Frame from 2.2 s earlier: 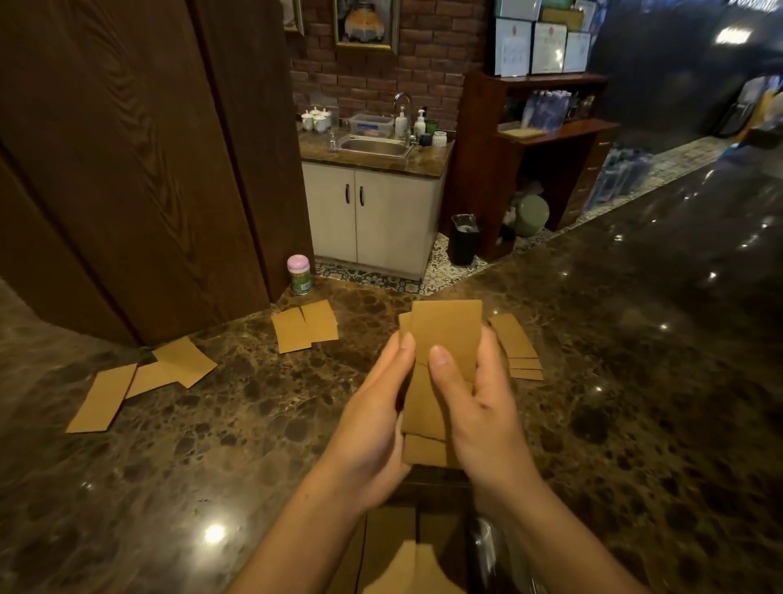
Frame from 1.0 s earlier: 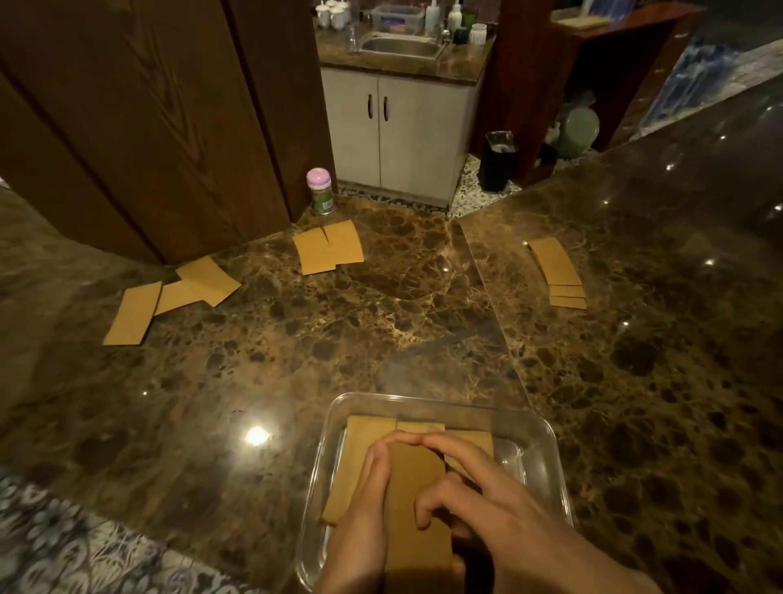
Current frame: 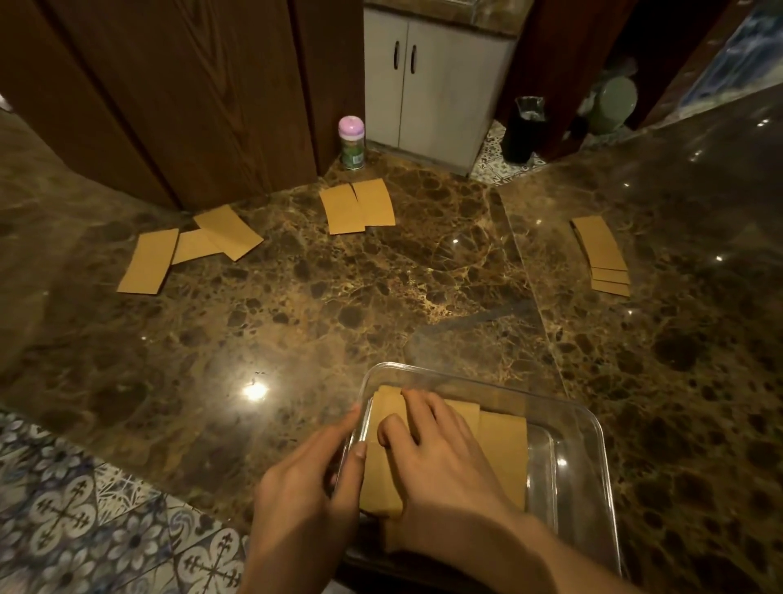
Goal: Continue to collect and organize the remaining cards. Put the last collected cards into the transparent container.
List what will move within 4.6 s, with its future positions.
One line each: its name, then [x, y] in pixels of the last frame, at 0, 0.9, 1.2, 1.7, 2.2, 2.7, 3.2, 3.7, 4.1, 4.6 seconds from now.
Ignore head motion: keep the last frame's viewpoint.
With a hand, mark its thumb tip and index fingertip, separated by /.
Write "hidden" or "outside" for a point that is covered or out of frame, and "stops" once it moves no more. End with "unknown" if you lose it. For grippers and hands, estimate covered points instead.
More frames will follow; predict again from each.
stack of brown cards: [387, 451] hidden hidden hidden hidden [403, 444] stops
bunch of brown cards: [191, 246] [191, 246] [200, 234] [254, 220] [297, 214] [327, 247] [394, 325] [440, 324] [465, 330] [468, 325]
bunch of brown cards: [357, 206] [357, 206] [351, 200] [342, 197] [394, 202] [456, 214] [453, 241] [494, 279] [560, 290] [519, 314]
left hand: [367, 458]/[363, 395] [259, 317]/[254, 301] [217, 231]/[142, 218] [273, 238]/[226, 208] [297, 226]/[273, 184] [345, 271]/[323, 208] [416, 271]/[439, 249] [500, 306]/[478, 248] [520, 316]/[512, 279] [508, 319]/[493, 255]
right hand: [376, 509]/[380, 417] [319, 431]/[352, 397] [334, 210]/[390, 199] [326, 215]/[373, 191] [372, 200]/[370, 200] [454, 203]/[449, 198] [452, 226]/[441, 210] [534, 251]/[523, 251] [606, 300]/[615, 260] [585, 337]/[577, 316]

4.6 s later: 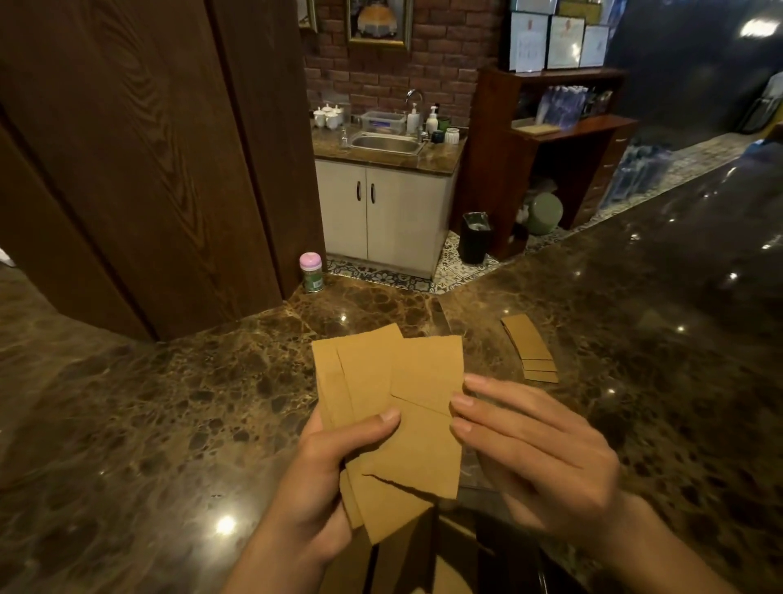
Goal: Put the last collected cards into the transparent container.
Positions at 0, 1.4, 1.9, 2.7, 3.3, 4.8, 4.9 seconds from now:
bunch of brown cards: [373, 429] [335, 415] [380, 416] [346, 390] [362, 405] [374, 416] [377, 427]
bunch of brown cards: [422, 414] hidden [434, 411] [438, 406] [430, 461] [454, 386] [454, 368]
left hand: [397, 421]/[396, 368] [363, 405]/[342, 373] [399, 396]/[404, 374] [383, 394]/[368, 367] [399, 415]/[395, 394] [401, 404]/[398, 376] [393, 392]/[405, 387]
right hand: [465, 429]/[452, 413] [466, 465]/[444, 430] [429, 380]/[417, 368] [458, 368]/[429, 365] [449, 472]/[407, 442] [457, 356]/[434, 343] [459, 354]/[442, 338]

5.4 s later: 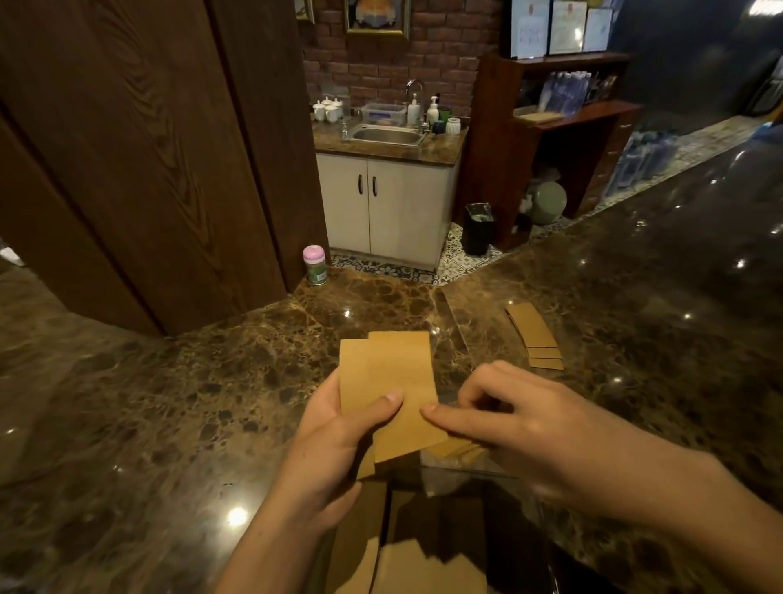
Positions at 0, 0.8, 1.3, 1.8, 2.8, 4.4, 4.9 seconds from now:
bunch of brown cards: [385, 394] [351, 368] [382, 382] [407, 395] [409, 401] [428, 490] [432, 524]
bunch of brown cards: [462, 453] [460, 389] [436, 384] [488, 399] [474, 388] [428, 490] [432, 524]
left hand: [403, 398]/[396, 364] [362, 364]/[352, 341] [396, 366]/[406, 340] [410, 402]/[404, 384] [400, 378]/[407, 354] [409, 406]/[455, 407] unknown
right hand: [481, 454]/[419, 408] [445, 358]/[429, 350] [434, 348]/[418, 335] [482, 360]/[443, 353] [474, 361]/[452, 339] [414, 586]/[421, 473] unknown

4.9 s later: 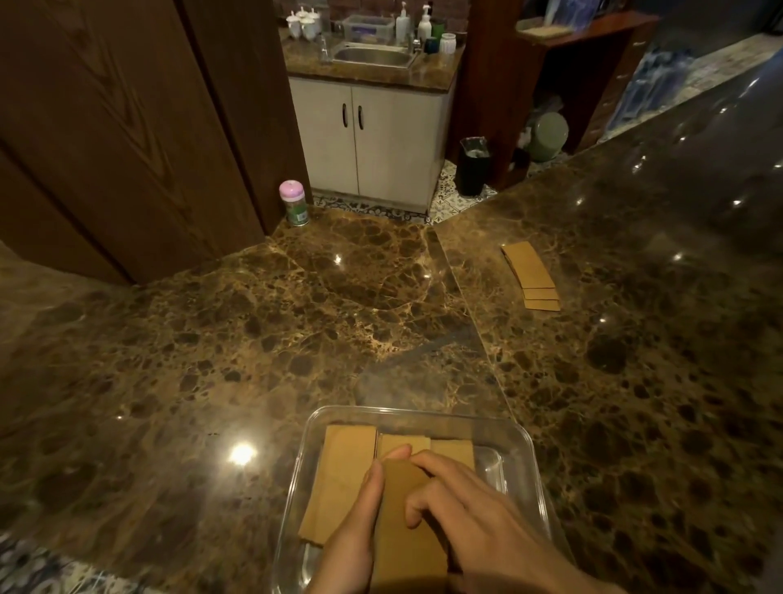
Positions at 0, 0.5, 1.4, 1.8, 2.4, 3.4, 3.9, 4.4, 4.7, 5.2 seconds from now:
bunch of brown cards: [422, 473] [429, 504] [400, 479] [396, 470] stops
bunch of brown cards: [422, 473] [429, 504] [400, 479] [396, 470] stops
small stack of brown cards: [532, 274] [532, 274] [532, 274] [532, 274] [525, 261] [491, 242] [489, 270] [473, 290] [452, 305] [471, 462]

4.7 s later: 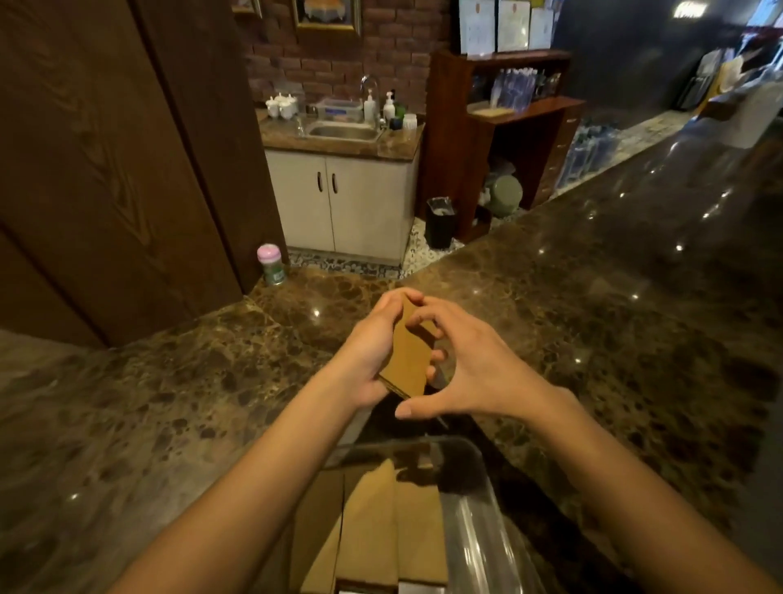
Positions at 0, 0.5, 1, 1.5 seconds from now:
small stack of brown cards: [409, 352] [430, 495] [415, 523] [416, 514]
left hand: [404, 295]/[427, 301] [370, 481]/[370, 459] [345, 572]/[371, 525] outside/[365, 569]
right hand: [397, 410]/[402, 322] [455, 566]/[418, 474] [430, 579]/[393, 489] [424, 575]/[405, 495]

